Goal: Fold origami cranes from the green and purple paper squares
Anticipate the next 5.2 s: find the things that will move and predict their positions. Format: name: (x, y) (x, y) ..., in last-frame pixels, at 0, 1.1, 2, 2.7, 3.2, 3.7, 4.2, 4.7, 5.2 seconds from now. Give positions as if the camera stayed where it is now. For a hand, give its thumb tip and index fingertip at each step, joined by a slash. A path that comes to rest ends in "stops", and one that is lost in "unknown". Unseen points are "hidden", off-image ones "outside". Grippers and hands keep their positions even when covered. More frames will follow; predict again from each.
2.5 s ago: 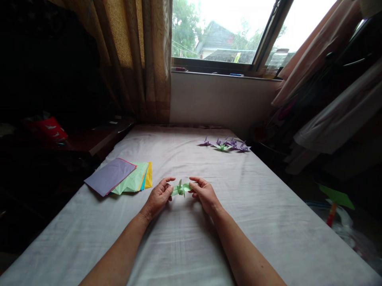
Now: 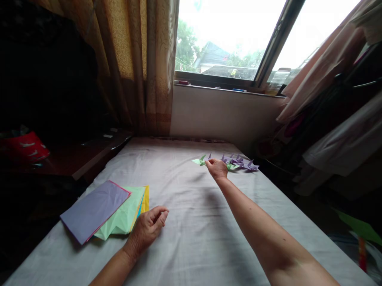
purple paper square: (97, 210) (97, 210) (97, 210) (97, 210) (97, 210) (100, 208) (122, 200) (123, 217) (161, 215)
left hand: (168, 213)/(168, 215) (167, 215)/(169, 220) (166, 215)/(169, 218) (167, 217)/(170, 218) (116, 211)/(105, 203) (116, 218)/(117, 209) (125, 202)/(114, 205) (132, 205)/(128, 210) (149, 217)/(147, 219)
right hand: (207, 162)/(206, 164) (199, 156)/(200, 158) (198, 187)/(197, 188) (197, 213)/(195, 215) (198, 215)/(195, 215) (197, 215)/(195, 215) (198, 215)/(195, 215) (198, 215)/(195, 215) (197, 231)/(193, 222)

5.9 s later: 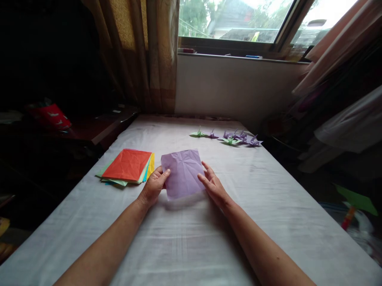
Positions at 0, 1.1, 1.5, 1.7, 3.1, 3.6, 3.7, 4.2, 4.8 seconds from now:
purple paper square: (183, 173) (187, 179) (189, 177) (189, 177) (187, 174) (187, 174) (187, 175) (186, 172) (184, 172)
left hand: (173, 169)/(174, 169) (172, 184)/(171, 174) (168, 180)/(168, 170) (170, 181)/(176, 171) (168, 180)/(173, 178) (172, 187)/(172, 188) (173, 186)/(170, 187) (185, 192)/(188, 183) (195, 208)/(194, 187)
right hand: (197, 175)/(200, 162) (206, 180)/(202, 169) (208, 178)/(204, 169) (207, 178)/(204, 168) (200, 183)/(198, 186) (201, 180)/(199, 182) (200, 177)/(198, 180) (196, 171)/(198, 175) (194, 170)/(197, 173)

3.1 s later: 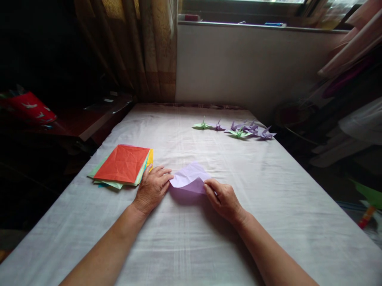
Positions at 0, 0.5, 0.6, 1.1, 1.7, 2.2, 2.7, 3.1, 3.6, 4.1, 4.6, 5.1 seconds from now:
left hand: (168, 181)/(174, 178) (173, 190)/(173, 191) (174, 189)/(171, 190) (188, 197)/(192, 186) (199, 214)/(198, 189) (199, 213)/(197, 188) (199, 213)/(197, 188) (198, 212)/(198, 187) (196, 211)/(197, 187) (213, 207)/(207, 187) (180, 206)/(179, 185) (181, 205)/(179, 184)
right hand: (206, 187)/(203, 190) (207, 183)/(204, 184) (205, 179)/(203, 181) (200, 170)/(203, 174) (198, 168)/(202, 172) (198, 167)/(202, 171) (198, 167)/(202, 170) (203, 179)/(208, 164) (221, 186)/(231, 171) (221, 186)/(227, 172) (223, 185)/(228, 173) (179, 178)/(178, 165)

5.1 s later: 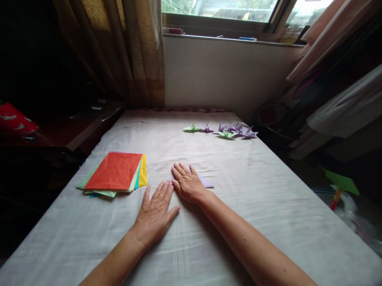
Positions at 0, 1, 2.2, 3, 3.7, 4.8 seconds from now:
left hand: (176, 207)/(173, 187) (174, 205)/(176, 189) (172, 187)/(169, 182) (174, 186)/(177, 188) (168, 188)/(176, 183) (171, 184)/(175, 175)
right hand: (172, 181)/(170, 168) (207, 183)/(203, 171) (208, 203)/(206, 185) (193, 186)/(188, 183) (209, 180)/(205, 183) (205, 186)/(203, 184)

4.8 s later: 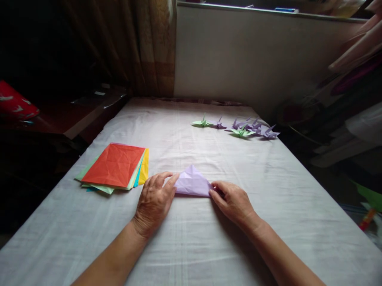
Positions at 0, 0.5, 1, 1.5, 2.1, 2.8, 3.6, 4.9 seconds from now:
left hand: (174, 187)/(179, 176) (201, 219)/(203, 194) (202, 221)/(203, 194) (203, 221)/(202, 195) (202, 221)/(202, 194) (202, 220)/(202, 194) (203, 221)/(202, 195) (161, 214)/(162, 197)
right hand: (212, 191)/(210, 189) (213, 188)/(210, 187) (211, 188)/(208, 189) (210, 189)/(208, 189) (210, 189)/(207, 188) (205, 191)/(209, 190) (203, 212)/(196, 190) (212, 212)/(210, 191)

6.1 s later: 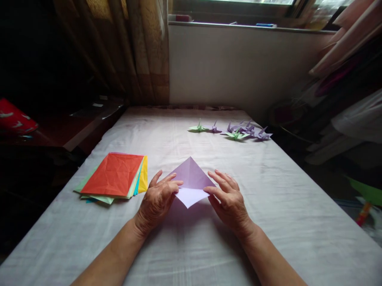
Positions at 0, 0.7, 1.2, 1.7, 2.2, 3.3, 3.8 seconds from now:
purple paper square: (190, 183) (185, 188) (187, 195) (188, 187) (184, 185) (184, 187) (182, 188)
left hand: (174, 189)/(179, 191) (164, 207)/(181, 201) (166, 211)/(179, 209) (174, 198)/(181, 182) (191, 223)/(191, 195) (190, 221)/(193, 199) (175, 229)/(181, 201)
right hand: (211, 190)/(206, 191) (210, 200)/(205, 202) (208, 208)/(201, 206) (203, 189)/(203, 179) (201, 185)/(202, 172) (210, 190)/(211, 171) (196, 210)/(194, 187)

